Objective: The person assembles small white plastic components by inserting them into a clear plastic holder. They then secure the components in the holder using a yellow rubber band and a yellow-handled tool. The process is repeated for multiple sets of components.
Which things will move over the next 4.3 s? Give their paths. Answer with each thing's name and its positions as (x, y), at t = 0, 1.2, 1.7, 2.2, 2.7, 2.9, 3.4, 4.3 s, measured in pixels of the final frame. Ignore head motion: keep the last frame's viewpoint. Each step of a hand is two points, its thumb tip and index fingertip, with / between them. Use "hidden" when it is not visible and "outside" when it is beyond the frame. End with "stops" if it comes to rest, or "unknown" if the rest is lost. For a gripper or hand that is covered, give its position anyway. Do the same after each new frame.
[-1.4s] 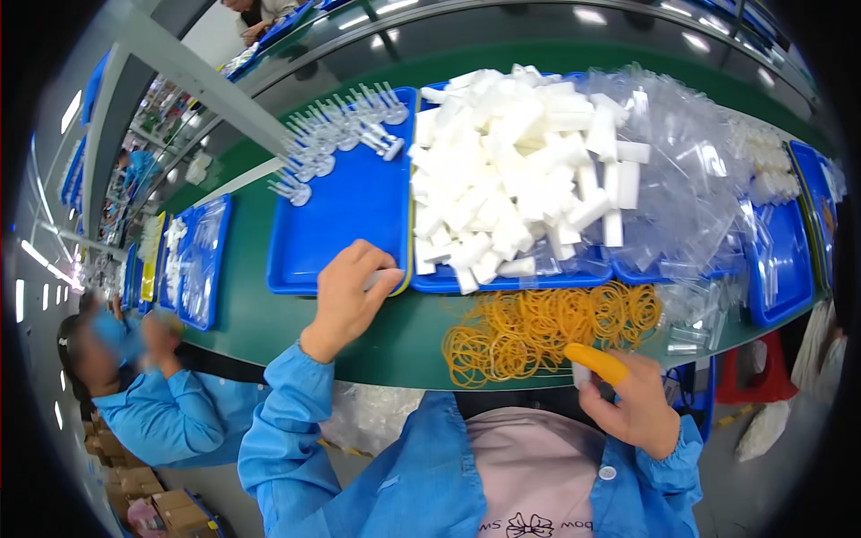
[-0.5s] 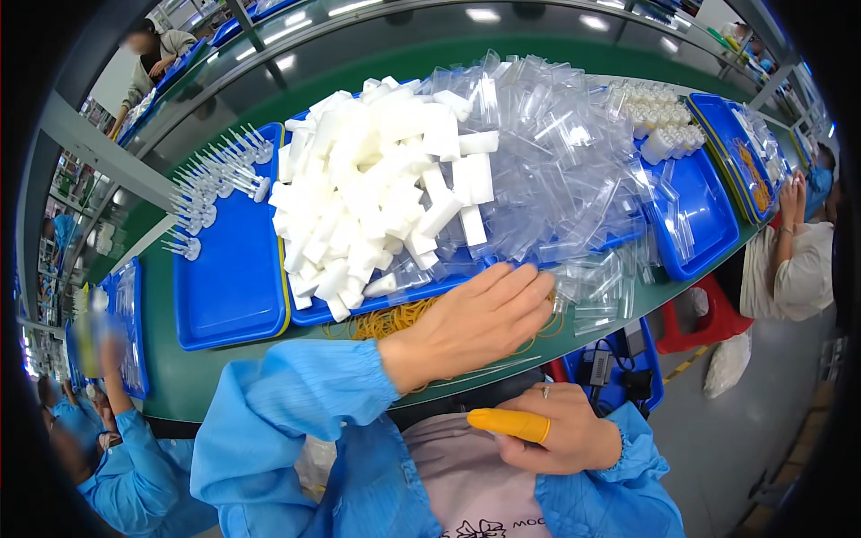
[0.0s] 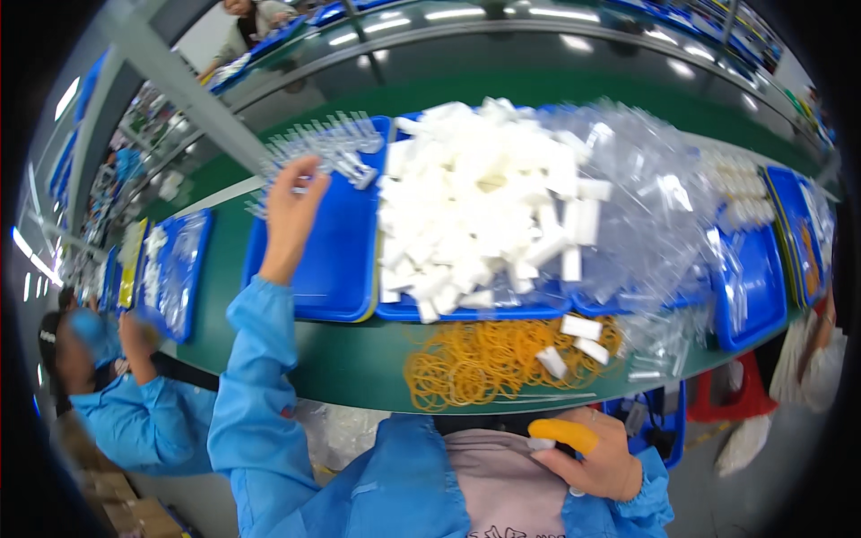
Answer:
five-pronged plastic holder: (354, 168) (492, 441) (505, 448) (501, 417) (487, 398) (508, 417) (514, 417) (518, 419)
white foam wedge: (541, 443) (594, 393) (561, 415) (509, 416) (494, 400) (517, 425) (527, 432) (527, 425)
white foam wedge: (552, 362) (552, 362) (552, 362) (552, 362) (583, 365) (589, 365) (539, 410) (519, 418)
white foam wedge: (592, 350) (592, 350) (592, 350) (592, 350) (592, 350) (592, 350) (592, 350) (572, 370)
left hand: (324, 180)/(318, 162) (461, 467)/(456, 452) (473, 478)/(483, 460) (483, 445)/(482, 424) (467, 423)/(472, 410) (483, 443)/(494, 436) (483, 445)/(504, 437) (486, 439)/(498, 428)
right hand: (540, 455)/(535, 430) (609, 391)/(615, 372) (579, 404)/(577, 391) (537, 417)/(547, 376) (585, 375)/(593, 341) (599, 367)/(602, 329) (558, 399)/(555, 384) (585, 380)/(592, 365)

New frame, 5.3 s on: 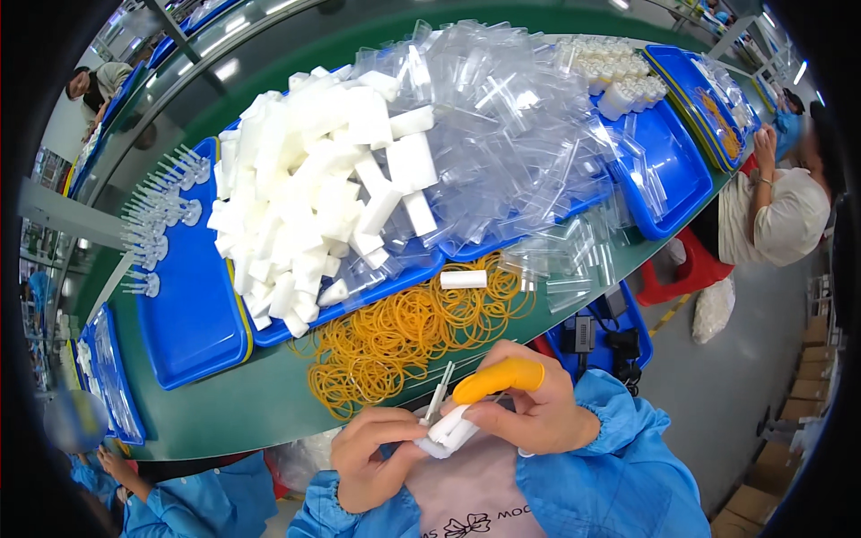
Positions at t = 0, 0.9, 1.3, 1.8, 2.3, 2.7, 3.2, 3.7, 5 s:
five-pronged plastic holder: (444, 421) (447, 399) (452, 404) (445, 404) (387, 405) (388, 421) (402, 425) (398, 428) (419, 401)
white foam wedge: (464, 280) (477, 349) (485, 357) (449, 406) hidden hidden hidden hidden hidden
white foam wedge: (334, 293) (334, 293) (334, 293) (334, 293) (329, 293) (391, 343) (410, 369) (403, 438) hidden
left hand: (427, 441)/(421, 425) (417, 441)/(437, 427) (421, 453)/(448, 436) (422, 434)/(420, 416) (371, 436)/(369, 424) (375, 453)/(376, 447) (386, 468)/(399, 457) (403, 455)/(356, 425) (416, 446)/(379, 385)
right hand: (469, 414)/(459, 388) (505, 329)/(493, 313) (505, 333)/(495, 316) (453, 386)/(443, 353) (333, 301)/(347, 281) (407, 322)/(399, 307) (422, 344)/(413, 337) (417, 431)/(406, 411) (630, 318)/(643, 274)

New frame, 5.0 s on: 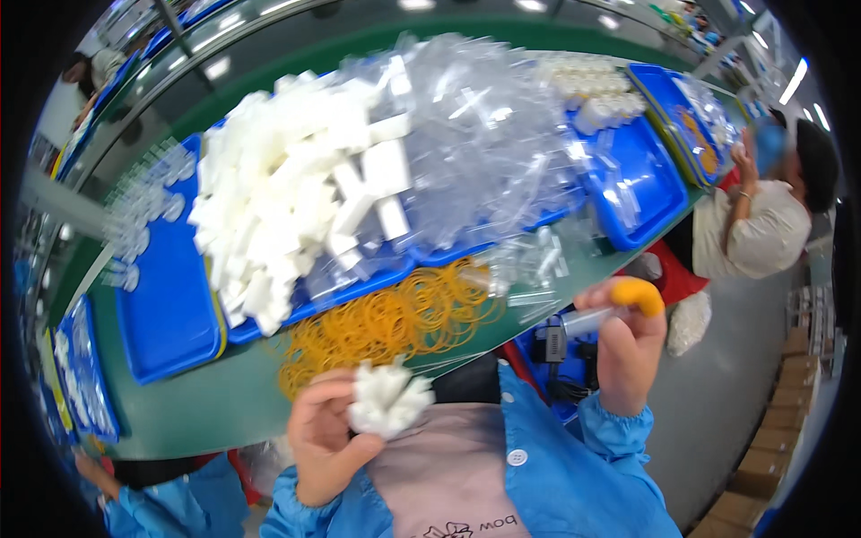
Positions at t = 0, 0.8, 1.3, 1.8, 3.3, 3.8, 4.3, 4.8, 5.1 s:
five-pronged plastic holder: (387, 401) (425, 406) (413, 402) (400, 395) (367, 373) (413, 391) (417, 396) (421, 405) (429, 414)
clear plastic sleeve: (587, 321) (464, 411) (459, 402) (450, 392) (382, 391) (425, 403) hidden hidden hidden
clear plastic sleeve: hidden hidden hidden hidden (497, 284) (519, 337) (483, 378) (484, 380) (483, 392)
left hand: (384, 445)/(348, 384) (429, 453)/(413, 411) (393, 440)/(375, 358) (388, 435)/(365, 376) (352, 414)/(313, 346) (406, 430)/(380, 368) (406, 433)/(391, 384) (405, 442)/(409, 399) (412, 444)/(420, 407)
right hand: (597, 324)/(610, 282) (477, 431)/(501, 375) (472, 417)/(501, 362) (480, 389)/(492, 359) (521, 291)/(526, 276) (540, 348)/(549, 304) (508, 382)/(508, 343) (500, 396)/(505, 357) (503, 409)/(500, 369)

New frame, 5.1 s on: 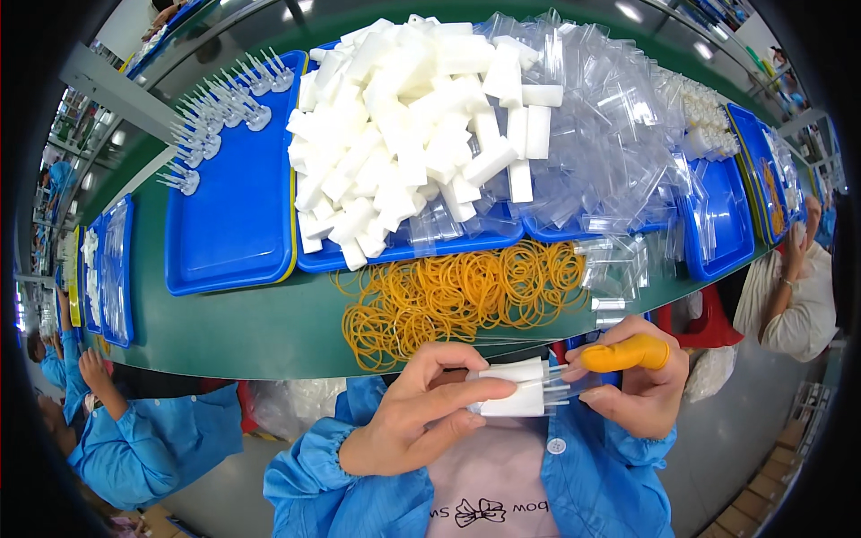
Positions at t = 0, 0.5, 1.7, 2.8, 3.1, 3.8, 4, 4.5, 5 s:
five-pronged plastic holder: (509, 390) (498, 363) (462, 347) (530, 378) (534, 377) (513, 355) (510, 360) (521, 379) (486, 342)
clear plastic sleeve: (568, 378) (539, 360) (479, 366) hidden hidden hidden hidden hidden hidden
clear plastic sleeve: hidden hidden (617, 331) (600, 363) (600, 362) (570, 350) (539, 372) (527, 389) (503, 361)
left hand: (480, 418)/(504, 381) (472, 403)/(466, 343) (429, 388)/(410, 330) (503, 422)/(506, 373) (502, 416)/(519, 380) (487, 391)/(479, 328) (486, 402)/(475, 337) (497, 423)/(486, 368) (467, 391)/(434, 332)
right hand: (582, 399)/(591, 358) (573, 359)/(585, 335) (615, 344)/(624, 321) (596, 382)/(624, 325) (599, 386)/(624, 329) (581, 362)/(595, 331) (566, 384)/(585, 357) (544, 405)/(562, 380) (617, 326)/(624, 308)

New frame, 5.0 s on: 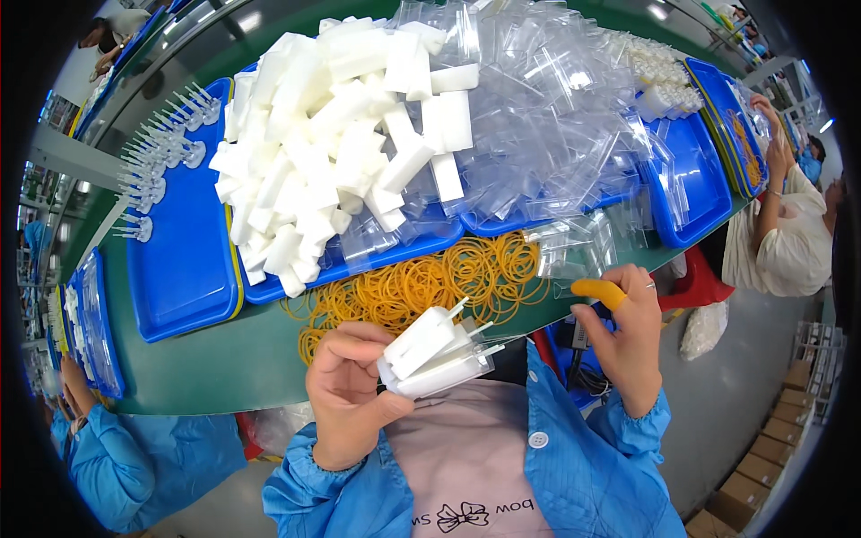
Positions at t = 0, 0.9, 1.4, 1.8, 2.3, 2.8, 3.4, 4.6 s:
five-pronged plastic holder: (430, 355) (480, 371) (481, 373) (486, 376) (484, 373) (494, 373) (474, 355) (496, 404)
clear plastic sleeve: (570, 289) (568, 326) (549, 342) (545, 344) (545, 343) (545, 353) (504, 358) (503, 410)
left hand: (417, 408)/(376, 352) (472, 423)/(450, 351) (474, 424)/(458, 355) (481, 427)/(469, 355) (481, 424)/(466, 353) (479, 415)/(473, 354) (451, 393)/(435, 334) (451, 441)/(449, 406)
right hand: (583, 311)/(588, 292) (585, 328)/(601, 277) (567, 344)/(569, 292) (555, 350)/(570, 302) (554, 360)/(572, 310) (559, 365)/(568, 315) (541, 356)/(554, 331) (532, 419)/(544, 396)

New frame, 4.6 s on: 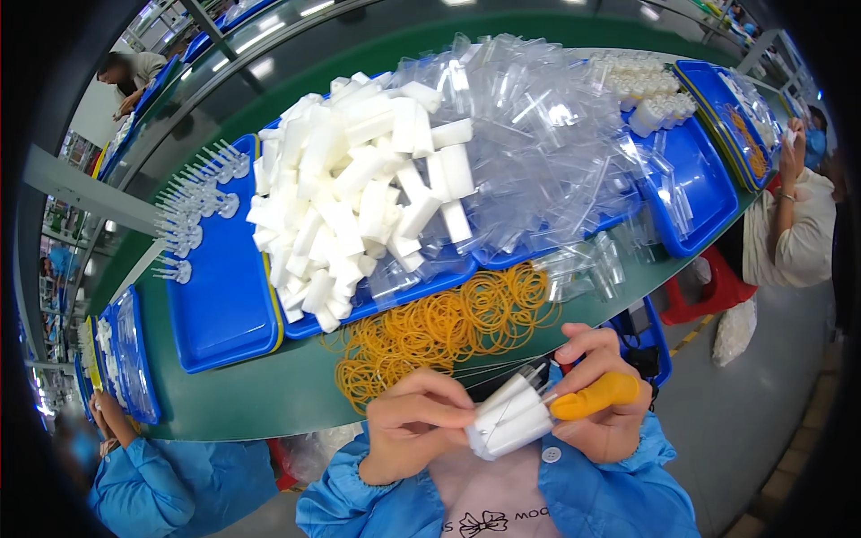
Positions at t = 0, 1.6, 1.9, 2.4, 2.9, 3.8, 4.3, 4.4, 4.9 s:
five-pronged plastic holder: (509, 417) (506, 390) (516, 395) (514, 386) (510, 423) (479, 420) (473, 411) (469, 411) (330, 402)
clear plastic sleeve: hidden (568, 358) (569, 366) (555, 383) (512, 390) (486, 393) hidden hidden hidden
left hand: (471, 453)/(467, 421) (495, 436)/(477, 376) (509, 442)/(502, 385) (509, 440)/(479, 351) (493, 420)/(536, 379) (466, 422)/(509, 372) (466, 422)/(506, 376) (468, 427)/(506, 377) (369, 415)/(360, 374)
right hand: (542, 429)/(550, 407) (589, 364)/(586, 312) (590, 370)/(591, 318) (588, 385)/(587, 335) (520, 472)/(512, 371) (486, 450)/(469, 405) (477, 443)/(452, 420) (475, 452)/(446, 415) (471, 335)/(461, 323)

